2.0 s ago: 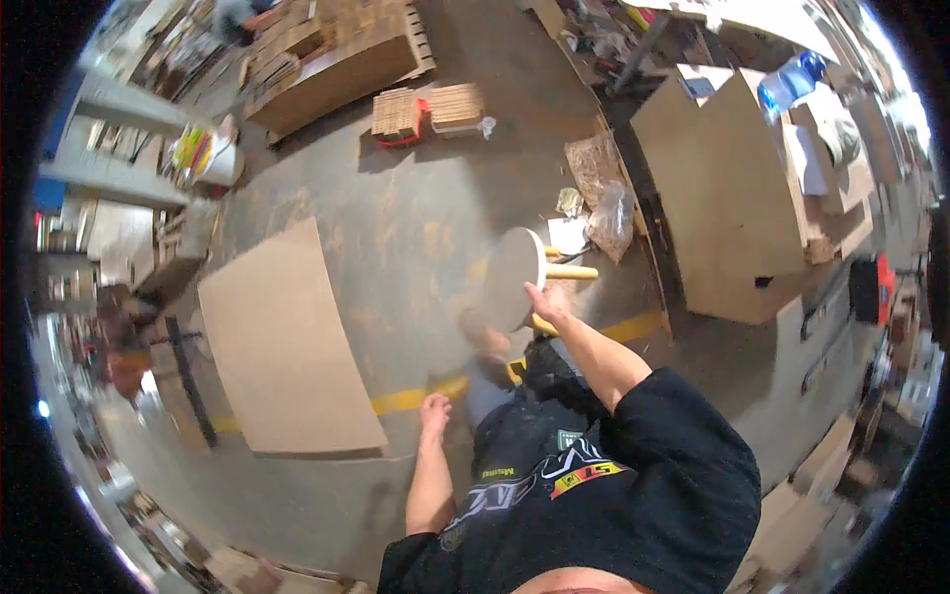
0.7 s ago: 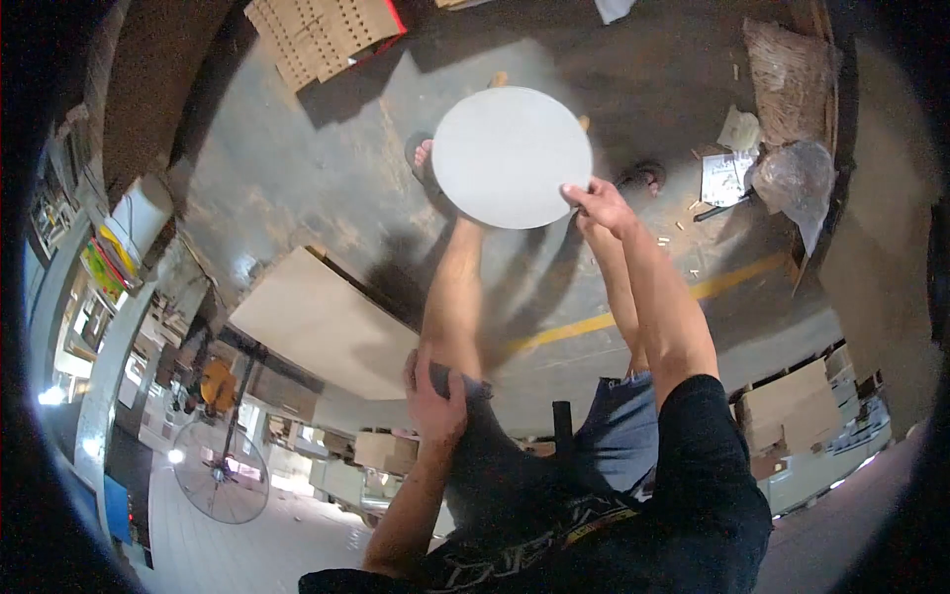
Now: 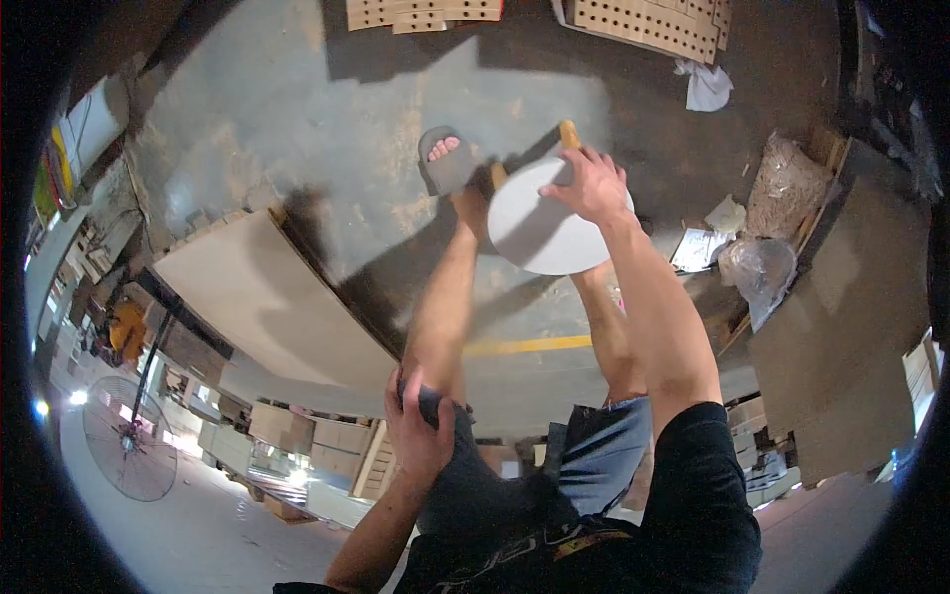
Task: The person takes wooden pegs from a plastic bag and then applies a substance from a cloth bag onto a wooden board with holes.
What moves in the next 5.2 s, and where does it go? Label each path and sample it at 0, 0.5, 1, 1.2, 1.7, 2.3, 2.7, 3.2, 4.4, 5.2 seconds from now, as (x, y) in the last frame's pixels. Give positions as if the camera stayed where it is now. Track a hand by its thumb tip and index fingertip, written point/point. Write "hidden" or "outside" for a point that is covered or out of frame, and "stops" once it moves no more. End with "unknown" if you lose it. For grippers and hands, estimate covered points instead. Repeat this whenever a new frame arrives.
small round white stool with wooden legs: (555, 215) (579, 280) (569, 258) (585, 243) hidden hidden hidden hidden (591, 268) (591, 268)
bundle of drilled wooden boards with white strap: (647, 24) (647, 24) (647, 24) (647, 24) (647, 24) (647, 24) (647, 24) (647, 24) outside (591, 58)
left hand: (447, 401)/(416, 368) (448, 396)/(394, 360) (497, 362)/(448, 364) (512, 350)/(470, 346) (483, 344)/(449, 355) (548, 283)/(546, 258) (606, 276)/(608, 255) (596, 244)/(599, 231) (621, 51)/(613, 49) (530, 65)/(556, 54)
right hand: (547, 194)/(562, 152) (570, 285)/(570, 251) (548, 284)/(552, 277) (542, 262)/(535, 257) (556, 176)/(557, 161) (501, 204)/(501, 196) (660, 357)/(665, 330) (646, 319)/(659, 285) (646, 23)/(651, 12) (679, 47)/(652, 26)

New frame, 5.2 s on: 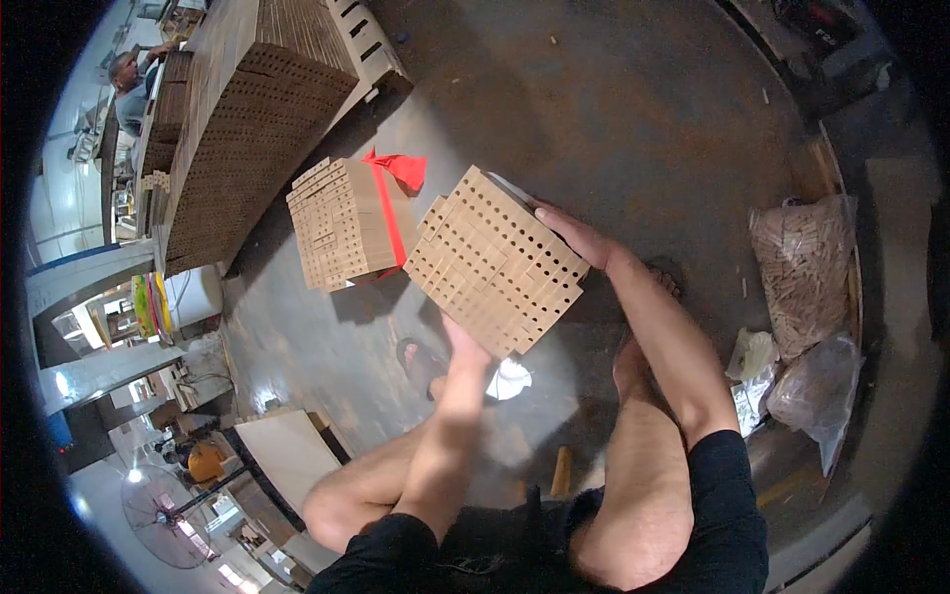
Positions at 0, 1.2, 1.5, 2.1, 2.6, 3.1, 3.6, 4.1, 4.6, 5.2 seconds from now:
bundle of drilled wooden boards with white strap: (494, 263) (520, 321) (517, 313) stops
partly filled clear plastic bag of wooden pegs: (815, 389) (815, 389) (815, 389) (815, 389) (815, 389) (815, 389) (815, 389) (815, 389) (815, 385) (792, 400)
pale yellow cloth glue bag: (753, 355) (753, 355) (753, 355) (753, 355) (753, 355) (753, 355) (753, 352) (746, 349) (719, 341) (719, 341)
left hand: (446, 289)/(476, 270) (554, 370)/(522, 328) (553, 371)/(520, 328) (534, 366)/(521, 326) (531, 367)/(520, 325) (528, 364)/(516, 324) (524, 361)/(507, 322) (528, 363)/(510, 322) (523, 363)/(505, 322) (520, 365)/(506, 327)
right hand: (545, 206)/(532, 200) (514, 199)/(527, 160) (476, 266)/(489, 228) (535, 194)/(543, 211) (506, 242)/(516, 197) (707, 316)/(726, 303) (737, 356)/(766, 351) (708, 363)/(757, 340) (824, 386)/(861, 391) (873, 425)/(877, 405)

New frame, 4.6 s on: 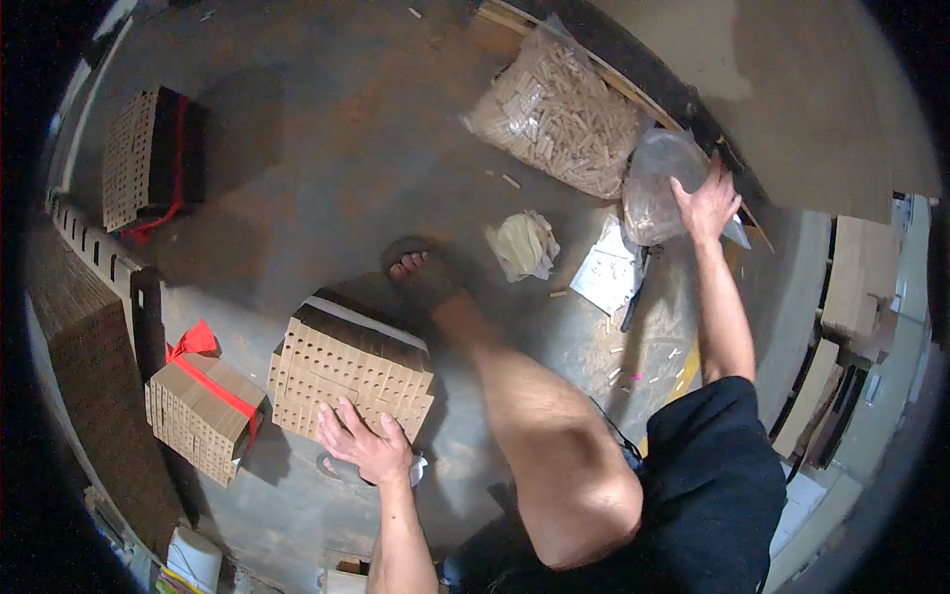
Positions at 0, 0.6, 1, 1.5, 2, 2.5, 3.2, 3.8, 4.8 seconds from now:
partly filled clear plastic bag of wooden pegs: (667, 187) (646, 227) (431, 157) (432, 155) (432, 207) (422, 209) (419, 198) (426, 206) (424, 214)
left hand: (383, 413)/(340, 398) (387, 414)/(346, 399) (390, 412)/(348, 394) (422, 371)/(407, 350) (437, 234)/(401, 222) (405, 239)/(406, 225) (387, 223)/(353, 205) (401, 217)/(375, 207) (389, 233)/(388, 240)
right hand: (676, 181)/(718, 153) (754, 175)/(741, 155) (533, 100)/(518, 96) (466, 219)/(462, 199) (466, 233)/(453, 211) (444, 253)/(410, 218) (432, 222)/(417, 189) (448, 228)/(448, 220) (473, 189)/(468, 143)

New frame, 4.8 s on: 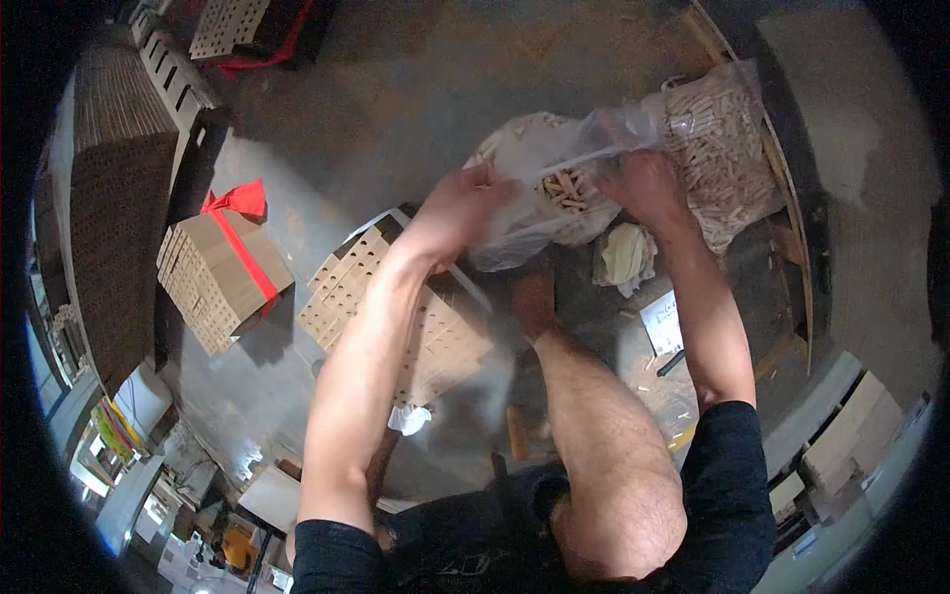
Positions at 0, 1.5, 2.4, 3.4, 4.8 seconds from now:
partly filled clear plastic bag of wooden pegs: (549, 181) (550, 143) (568, 162) stops
left hand: (512, 185)/(502, 189) (566, 204)/(587, 176) (501, 320)/(510, 305) (491, 322)/(495, 311) (498, 328)/(498, 318)
right hand: (602, 179)/(614, 131) (584, 148)/(594, 126) (622, 270)/(631, 243) (670, 333)/(676, 334) (634, 272)/(649, 252)

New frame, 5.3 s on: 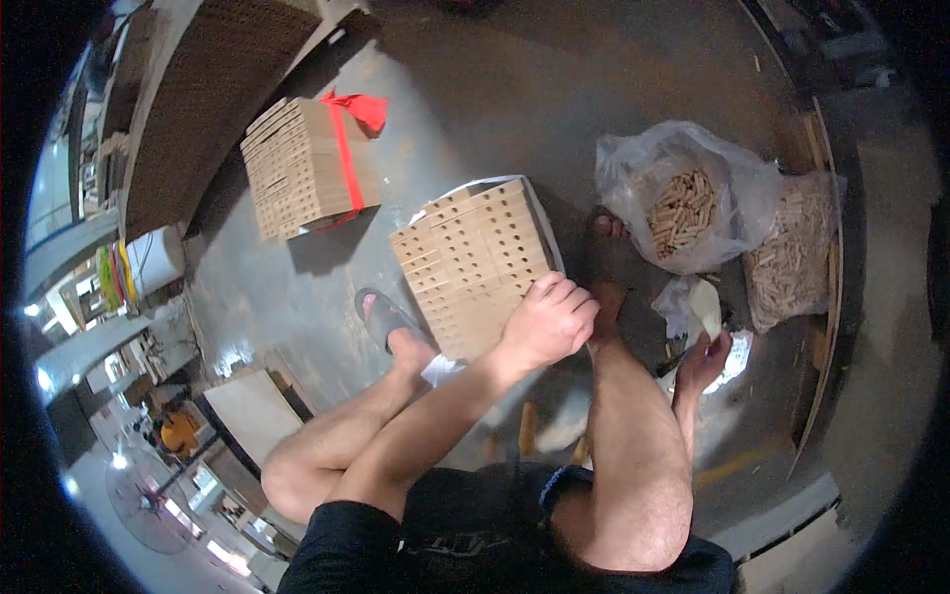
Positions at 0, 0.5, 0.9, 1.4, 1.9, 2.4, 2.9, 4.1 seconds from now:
pale yellow cloth glue bag: (704, 309) outside outside (509, 566) outside (491, 539) (409, 566) (419, 563)
left hand: (585, 315)/(585, 311) (616, 503)/(652, 396) (557, 571)/(555, 546) (526, 525)/(518, 482) (411, 569)/(414, 559) (423, 530)/(400, 526) (406, 508)/(381, 515) (384, 493)/(365, 506)
right hand: (708, 331)/(714, 323) (716, 526)/(718, 514) outside/(593, 574) (514, 551)/(486, 467) (568, 577)/(568, 490) (557, 477)/(507, 420) (521, 443)/(452, 442) (513, 456)/(471, 432)

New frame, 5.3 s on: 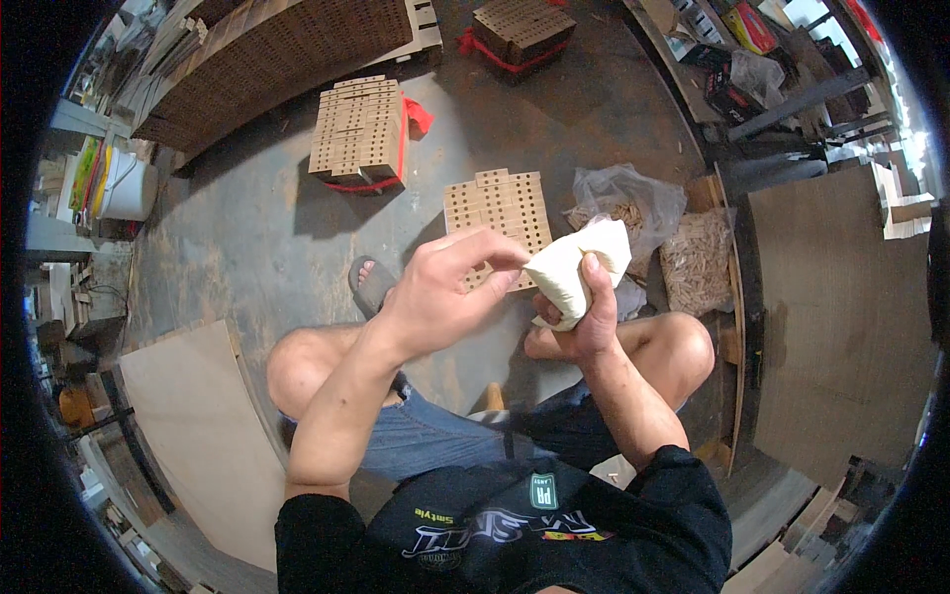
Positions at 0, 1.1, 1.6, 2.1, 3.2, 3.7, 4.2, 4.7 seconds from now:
pale yellow cloth glue bag: (576, 269) (568, 273) (555, 280) (556, 278) (558, 276) (557, 276) (581, 287) (587, 298)
left hand: (509, 273)/(521, 251) (509, 300)/(536, 276) (495, 311)/(513, 293) (496, 286)/(499, 273) (507, 288)/(509, 274) (496, 285)/(501, 272) (471, 296)/(493, 293) (497, 302)/(497, 292)
right hand: (597, 251)/(556, 248) (589, 255)/(545, 248) (569, 258)/(527, 253) (579, 253)/(532, 246) (579, 254)/(536, 245) (578, 254)/(537, 256) (595, 304)/(577, 249) (595, 329)/(580, 275)

